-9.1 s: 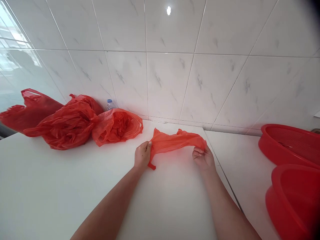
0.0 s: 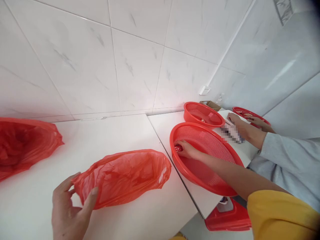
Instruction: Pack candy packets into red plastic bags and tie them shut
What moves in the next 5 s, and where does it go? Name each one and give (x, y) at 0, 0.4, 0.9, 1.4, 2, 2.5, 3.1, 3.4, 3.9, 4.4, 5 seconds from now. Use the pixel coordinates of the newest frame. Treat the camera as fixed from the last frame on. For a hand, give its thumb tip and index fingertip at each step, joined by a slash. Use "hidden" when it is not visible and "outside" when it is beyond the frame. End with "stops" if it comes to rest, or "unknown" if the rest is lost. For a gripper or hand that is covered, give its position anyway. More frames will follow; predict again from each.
red plastic bag: (124, 177) (131, 176) (130, 164) (136, 167) (123, 165) (130, 165) (124, 163) (122, 169) (131, 167) (126, 170) (131, 170)
handful of red candy packets: (178, 148) (180, 140) (125, 162) (125, 162) hidden hidden (131, 167) (126, 172) (130, 177) stops
left hand: (100, 185)/(80, 175) (97, 188)/(78, 176) (94, 187)/(76, 176) (101, 159)/(99, 160) (40, 122)/(46, 123) (93, 185)/(85, 155) (99, 149)/(105, 149) (105, 152)/(106, 158) (128, 163)/(115, 147) (111, 153)/(113, 159) (123, 160)/(122, 161)
right hand: (176, 153)/(172, 148) (175, 146)/(170, 136) (162, 181)/(156, 177) (167, 167)/(166, 174) (171, 125)/(170, 126) (151, 149)/(147, 137) (142, 130)/(137, 136) (119, 147)/(114, 144) (124, 144)/(123, 149) (128, 146)/(124, 156) (128, 152)/(125, 149)

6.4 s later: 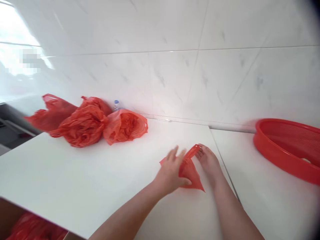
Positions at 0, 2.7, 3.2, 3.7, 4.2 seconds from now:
red plastic bag: hidden (128, 145) (117, 146) (156, 169) (167, 159)
red bag holding spare bags: (126, 126) (125, 134) (129, 129) stops
left hand: (182, 176)/(177, 149) (124, 129)/(122, 130) (92, 141)/(102, 140) (140, 156)/(139, 156) (158, 166)/(153, 153)
right hand: (199, 145)/(197, 143) (158, 191)/(152, 179) unknown

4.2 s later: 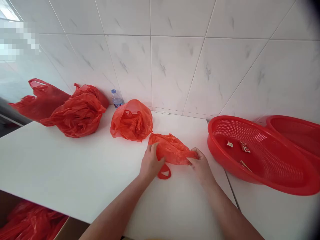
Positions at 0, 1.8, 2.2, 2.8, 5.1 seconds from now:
red plastic bag: (171, 151) (185, 179) (185, 177) (192, 181) hidden
right hand: (188, 156)/(192, 156) (207, 181)/(202, 172) (200, 168)/(196, 173) (209, 190)/(198, 189) (278, 224)/(271, 219)

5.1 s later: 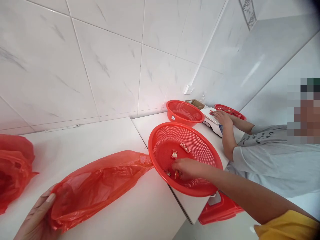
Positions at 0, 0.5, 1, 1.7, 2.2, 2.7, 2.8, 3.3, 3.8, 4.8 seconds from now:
red plastic bag: hidden hidden (97, 186) (99, 184) (102, 180) (109, 177) (108, 178) (99, 182) (88, 173) (95, 184)
handful of red candy packets: (180, 155) (172, 149) (169, 147) (113, 171) (114, 170) (114, 170) (114, 170) (114, 170) (93, 171) (103, 178)
single small candy packet: (168, 173) (168, 173) (168, 173) hidden hidden hidden (171, 145) hidden hidden hidden
right hand: (181, 175)/(178, 175) (172, 155)/(172, 140) (173, 149)/(167, 150) (114, 166)/(105, 165) unknown

